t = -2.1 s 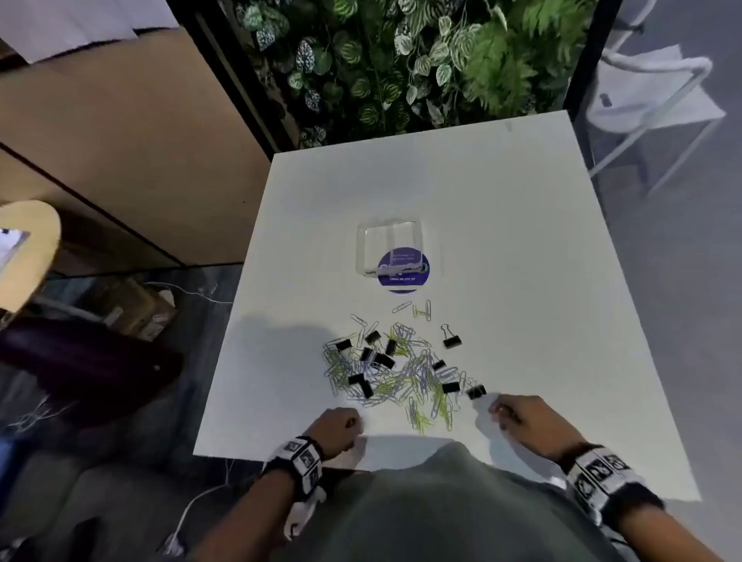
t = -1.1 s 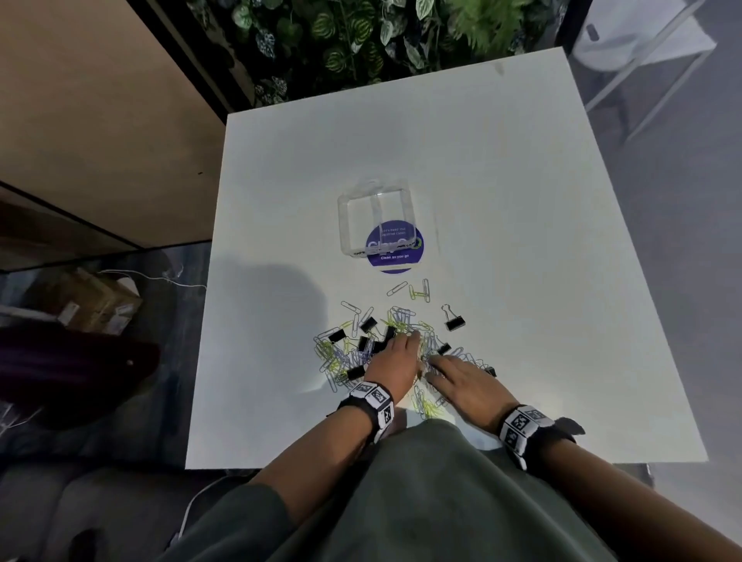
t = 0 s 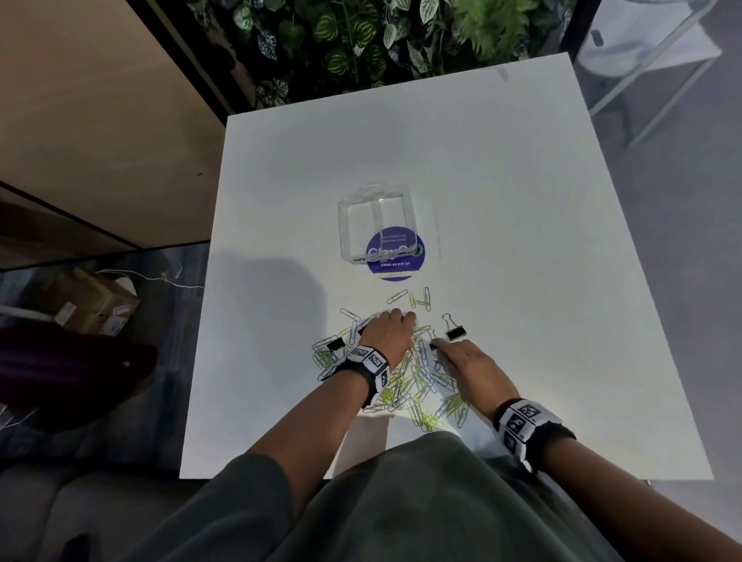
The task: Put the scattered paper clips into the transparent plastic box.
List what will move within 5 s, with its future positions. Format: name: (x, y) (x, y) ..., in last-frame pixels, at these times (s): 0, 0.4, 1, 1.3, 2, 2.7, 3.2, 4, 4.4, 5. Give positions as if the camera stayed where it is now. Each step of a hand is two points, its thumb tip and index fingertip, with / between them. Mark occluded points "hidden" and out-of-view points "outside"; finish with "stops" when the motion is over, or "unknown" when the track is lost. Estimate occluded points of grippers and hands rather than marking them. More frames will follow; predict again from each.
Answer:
bunch of paper clips: hidden (408, 315) (351, 259) (352, 216) (348, 195) (360, 224) stops
bunch of paper clips: (432, 349) (439, 335) (390, 296) (363, 232) hidden hidden hidden hidden hidden hidden
bunch of paper clips: hidden hidden hidden hidden hidden hidden hidden hidden (403, 364) (429, 356)
left hand: (405, 339)/(407, 320) (405, 334)/(410, 325) (349, 255)/(348, 260) (338, 223)/(339, 224) (341, 198)/(341, 198) (328, 333)/(333, 328) (333, 384)/(341, 365) (321, 371)/(325, 373) (322, 358)/(338, 347) (324, 371)/(336, 377)
right hand: (453, 365)/(434, 340) (452, 347)/(435, 337) (396, 303)/(383, 298) (366, 234)/(362, 226) (367, 236)/(368, 228) (423, 340)/(408, 341) (419, 398)/(397, 368) (408, 407)/(394, 392) (405, 382)/(396, 366) (436, 367)/(426, 359)

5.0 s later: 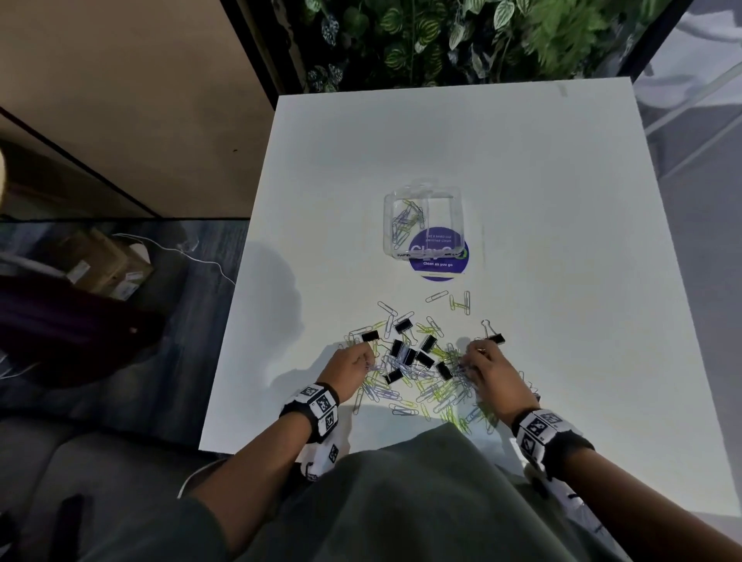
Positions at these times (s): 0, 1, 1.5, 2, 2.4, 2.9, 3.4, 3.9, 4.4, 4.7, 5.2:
bunch of paper clips: (370, 360) (390, 220) hidden hidden hidden hidden hidden hidden hidden hidden hidden
bunch of paper clips: (467, 359) (426, 212) hidden hidden hidden hidden hidden hidden hidden hidden hidden
bunch of paper clips: hidden hidden hidden hidden hidden hidden (479, 383) (466, 372) (468, 373) (468, 357) (426, 224)
left hand: (358, 362)/(371, 368) (397, 220)/(393, 224) (392, 232)/(395, 219) (370, 333)/(376, 334) (369, 398)/(373, 368) (362, 398)/(371, 394) (366, 386)/(378, 383) (379, 392)/(389, 403) (407, 404)/(402, 394) (395, 401)/(406, 390) (388, 233)/(390, 236)
right hand: (473, 371)/(464, 362) (426, 211)/(421, 210) (466, 266)/(454, 258) (475, 375)/(463, 370) (457, 450)/(448, 422) (463, 434)/(459, 433) (492, 401)/(477, 386) (446, 390)/(469, 369) (470, 388)/(473, 381) (465, 358)/(471, 369) (428, 218)/(429, 236)

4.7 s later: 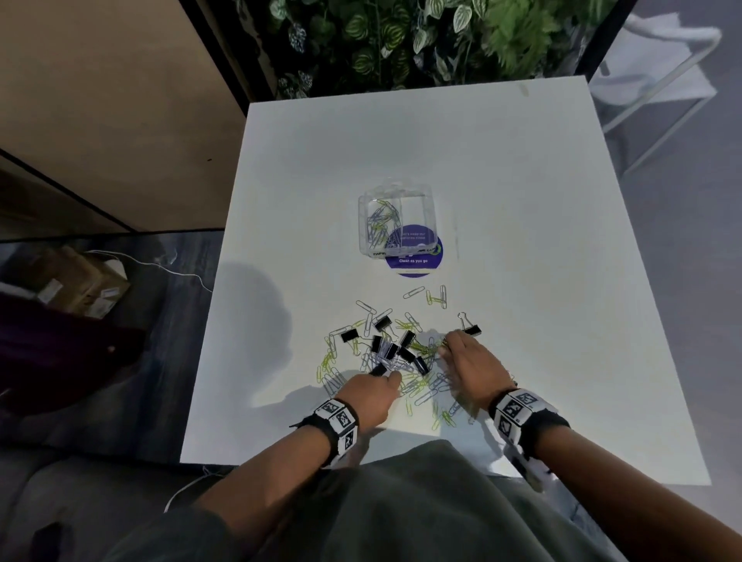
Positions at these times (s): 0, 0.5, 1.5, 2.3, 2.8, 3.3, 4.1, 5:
bunch of paper clips: (444, 346) (398, 221) hidden hidden hidden hidden hidden hidden
bunch of paper clips: hidden hidden hidden hidden hidden (399, 402) (468, 379) (460, 392)
left hand: (377, 396)/(388, 384) (362, 231)/(363, 233) (354, 237)/(357, 242) (331, 381)/(336, 363) (319, 380)/(330, 369) (314, 388)/(323, 380) (415, 403)/(392, 410) (413, 389)/(430, 386)
right hand: (441, 348)/(448, 358) (400, 214)/(402, 232) (419, 248)/(410, 246) (442, 416)/(434, 398) (398, 417)/(373, 397) (400, 411)/(405, 408) (473, 388)/(469, 384) (467, 409)/(466, 397)

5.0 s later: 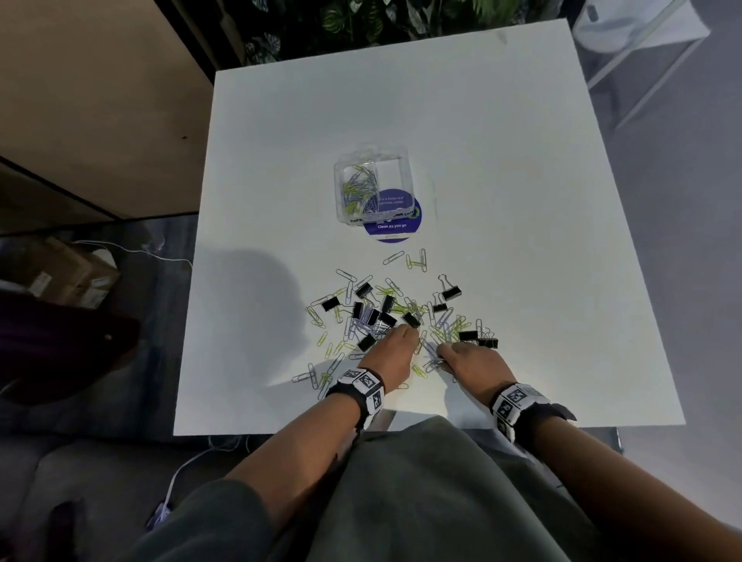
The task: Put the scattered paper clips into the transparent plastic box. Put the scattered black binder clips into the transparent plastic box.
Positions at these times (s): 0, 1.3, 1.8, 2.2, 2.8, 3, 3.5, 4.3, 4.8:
bunch of paper clips: (441, 352) (362, 190) hidden hidden hidden hidden hidden hidden hidden
bunch of paper clips: hidden hidden hidden hidden hidden (454, 373) (442, 354) (427, 347) (425, 344)
left hand: (394, 352)/(411, 348) (339, 182)/(350, 181) (322, 209)/(329, 208) (311, 303)/(315, 302) (362, 383)/(365, 376) (392, 392)/(396, 379) (371, 380)/(382, 375) (306, 373)/(302, 372) (300, 370)/(306, 356)
right hand: (448, 368)/(447, 356) (365, 195)/(368, 200) (386, 186)/(377, 192) (424, 279)/(414, 282) (467, 385)/(459, 381) (467, 387)/(463, 386) (452, 365)/(440, 359) (429, 358)/(434, 350) (429, 362)/(430, 359)

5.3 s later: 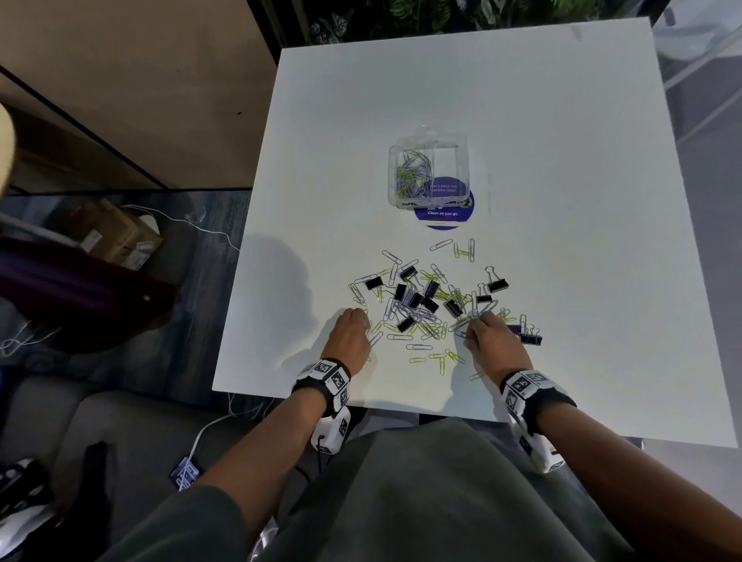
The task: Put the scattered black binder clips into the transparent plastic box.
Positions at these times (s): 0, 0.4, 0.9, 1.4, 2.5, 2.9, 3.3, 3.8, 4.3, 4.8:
bunch of paper clips: (470, 327) (462, 328) (461, 333) (461, 342) (430, 196) (415, 147) hidden hidden hidden hidden
bunch of paper clips: (346, 337) (347, 335) hidden hidden (386, 202) (400, 150) hidden hidden hidden hidden
bunch of paper clips: hidden hidden hidden hidden hidden hidden hidden hidden (503, 333) (483, 317)
left hand: (349, 339)/(365, 328) (336, 343)/(352, 339) (367, 345)/(353, 345) (359, 356)/(355, 347) (382, 208)/(392, 203) (396, 150)/(405, 144) (389, 144)/(395, 139) (386, 268)/(392, 271) (416, 340)/(415, 341) (421, 342)/(434, 324)
right hand: (473, 342)/(475, 341) (479, 346)/(466, 332) (468, 351)/(462, 350) (438, 360)/(462, 344) (433, 197)/(439, 201) (414, 139)/(413, 145) (435, 149)/(429, 141) (485, 266)/(474, 268) (515, 349)/(507, 344) (496, 341)/(488, 325)

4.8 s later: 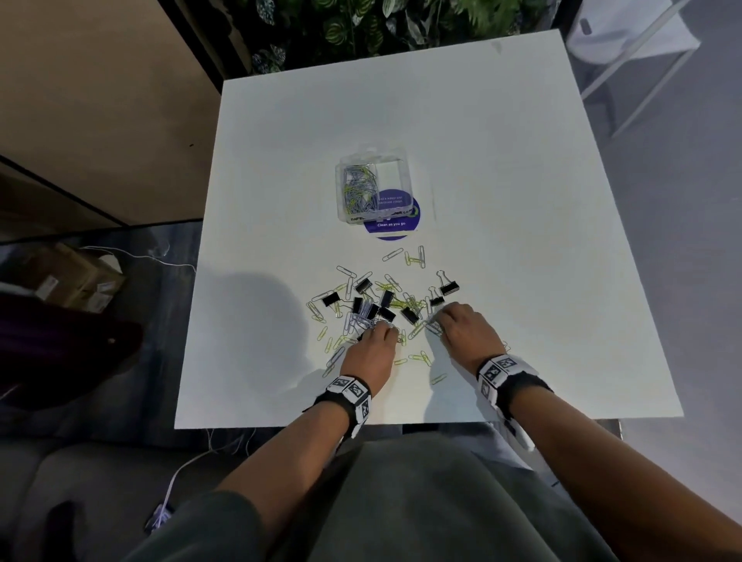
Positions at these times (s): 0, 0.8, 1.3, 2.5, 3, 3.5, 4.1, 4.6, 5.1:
bunch of paper clips: (438, 321) (433, 317) (465, 303) (454, 303) (459, 337) (454, 348) (462, 316) (448, 318) (462, 326)
left hand: (381, 353)/(392, 334) (378, 351)/(393, 335) (389, 335)/(410, 321) (403, 323)/(397, 337) (395, 331)/(387, 347) (392, 349)/(385, 345) (387, 332)/(381, 344) (389, 332)/(385, 347) (391, 323)/(400, 333)
right hand: (453, 343)/(444, 328) (451, 336)/(431, 322) (473, 305)/(458, 301) (462, 311)/(446, 304) (457, 329)/(467, 342) (462, 372)/(463, 354) (466, 329)/(467, 333) (462, 330)/(448, 319) (465, 322)/(459, 325)

